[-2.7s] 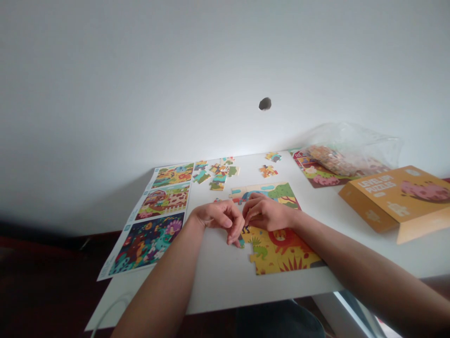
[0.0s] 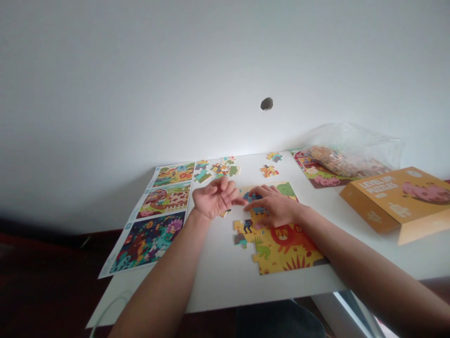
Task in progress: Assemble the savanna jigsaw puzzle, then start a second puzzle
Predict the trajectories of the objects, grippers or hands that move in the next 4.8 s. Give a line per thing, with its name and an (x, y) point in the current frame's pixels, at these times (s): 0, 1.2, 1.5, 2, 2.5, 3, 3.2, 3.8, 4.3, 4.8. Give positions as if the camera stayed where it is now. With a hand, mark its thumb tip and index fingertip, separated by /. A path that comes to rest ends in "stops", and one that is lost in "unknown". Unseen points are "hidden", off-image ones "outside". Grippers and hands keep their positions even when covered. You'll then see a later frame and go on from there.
yellow puzzle piece with explorer figure: (224, 211) (230, 209) (231, 214) (230, 218) (232, 218) (233, 217) (237, 216) (249, 178) (247, 181) (245, 187)
left hand: (219, 185)/(220, 193) (225, 192)/(219, 193) (225, 188)/(222, 191) (228, 188)/(224, 194) (233, 188)/(229, 195) (238, 183)/(235, 193) (242, 184)/(237, 196) (243, 182)/(240, 176) (239, 181)/(239, 174) (237, 182)/(238, 174)
right hand: (256, 229)/(245, 212) (255, 227)/(243, 199) (255, 226)/(243, 200) (256, 225)/(243, 200) (256, 226)/(243, 200) (251, 223)/(243, 205) (242, 220)/(240, 213) (254, 186)/(260, 187) (255, 189)/(257, 172) (255, 194)/(253, 174)

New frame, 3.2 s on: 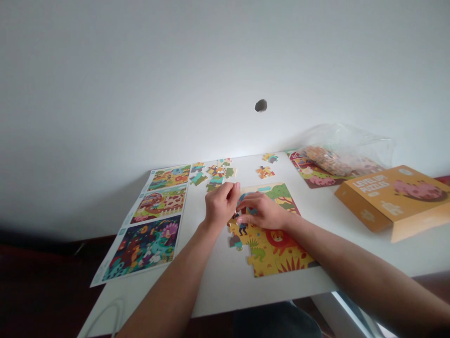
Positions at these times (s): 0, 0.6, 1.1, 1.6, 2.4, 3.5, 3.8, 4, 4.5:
yellow puzzle piece with explorer figure: (233, 218) (245, 179) (243, 183) (241, 189) (238, 215) stops
left hand: (237, 186)/(233, 198) (238, 183)/(236, 177) (235, 183)/(234, 175) (233, 184)/(234, 176) (224, 195)/(234, 197) (229, 197)/(233, 202) stops
right hand: (238, 223)/(237, 215) (250, 187)/(256, 189) (251, 190)/(253, 173) (251, 195)/(249, 175) (244, 223)/(241, 202) (245, 221)/(241, 202) (246, 219)/(241, 202) (246, 219)/(241, 203) (245, 225)/(238, 212)

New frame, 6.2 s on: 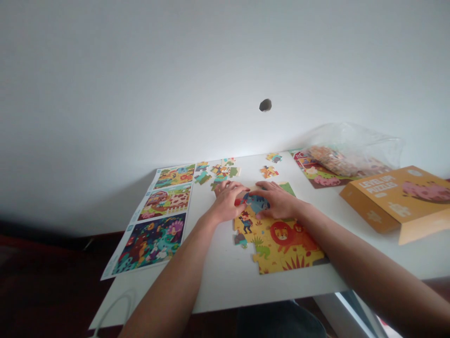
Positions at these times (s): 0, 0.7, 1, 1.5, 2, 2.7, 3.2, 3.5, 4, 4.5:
teal, red and green puzzle piece: (220, 179) (220, 179) (220, 179) (220, 179) (220, 179) (222, 180) (222, 178) (238, 177) (250, 187) (249, 189)
left hand: (245, 204)/(249, 191) (245, 203)/(248, 193) (246, 203)/(248, 192) (224, 186)/(214, 178) (222, 185)/(218, 179) (221, 184)/(220, 180) (212, 179)/(214, 180) (226, 176)/(228, 179) (244, 185)/(244, 178) (243, 187)/(245, 181)
right hand: (258, 218)/(249, 195) (258, 211)/(250, 191) (258, 211)/(251, 192) (258, 211)/(251, 192) (257, 211)/(251, 192) (258, 211)/(251, 192) (257, 211)/(251, 193) (258, 188)/(251, 185) (257, 188)/(255, 186) (260, 197)/(253, 179)

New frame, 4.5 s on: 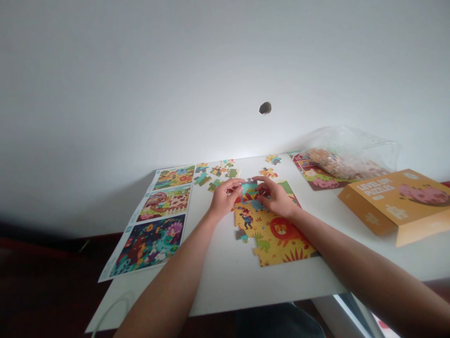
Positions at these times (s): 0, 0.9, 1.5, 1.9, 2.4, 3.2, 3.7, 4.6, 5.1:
teal, red and green puzzle piece: (249, 191) (232, 178) (229, 182) stops
green, yellow and teal puzzle piece: (214, 185) (214, 185) (214, 185) (214, 185) (215, 186) (219, 176) (229, 178) (251, 187) (252, 186)
left hand: (242, 188)/(244, 182) (229, 183)/(227, 175) (222, 189)/(216, 181) (221, 187)/(213, 179) (222, 188)/(212, 186) (211, 178)/(208, 175) (222, 178)/(222, 177) (246, 197)/(243, 182) (247, 196)/(241, 186)
right hand: (259, 199)/(253, 181) (262, 193)/(257, 179) (261, 195)/(254, 185) (261, 195)/(254, 185) (261, 196)/(254, 187) (260, 196)/(253, 187) (260, 197)/(253, 187) (259, 185)/(263, 192) (261, 185)/(258, 177)

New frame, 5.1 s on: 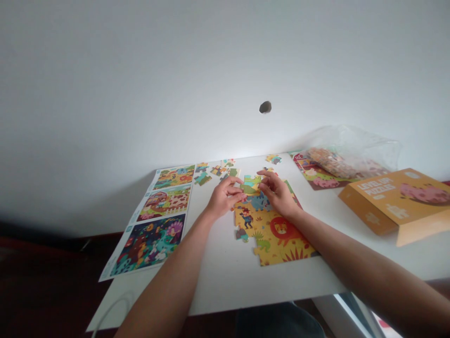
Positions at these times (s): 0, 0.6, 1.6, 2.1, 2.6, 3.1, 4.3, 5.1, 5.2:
green, yellow and teal puzzle piece: (252, 185) (252, 187) (249, 186) (250, 193) (248, 222) (246, 250) (247, 254) stops
left hand: (247, 196)/(241, 186) (245, 192)/(241, 188) (242, 190)/(238, 188) (244, 199)/(247, 185) (243, 197)/(247, 192) (245, 197)/(247, 200) stops
right hand: (261, 185)/(258, 176) (261, 185)/(257, 177) (255, 196)/(254, 175) (264, 197)/(253, 184) (252, 210)/(249, 211) (250, 238)/(247, 237) (258, 238)/(241, 240) stops

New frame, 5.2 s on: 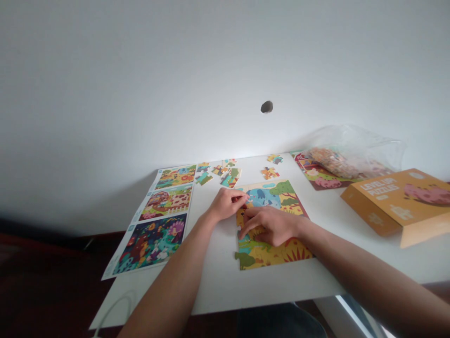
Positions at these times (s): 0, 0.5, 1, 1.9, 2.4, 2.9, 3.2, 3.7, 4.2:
left hand: (248, 198)/(250, 202) (247, 198)/(250, 202) (241, 192)/(244, 194) (234, 191)/(234, 190) stops
right hand: (260, 238)/(240, 239) (257, 238)/(244, 242) (258, 239)/(237, 227) (254, 251)/(238, 235) (253, 249)/(242, 243) (253, 249)/(246, 246) (253, 251)/(244, 249) (252, 250)/(244, 251) (259, 211)/(254, 201)

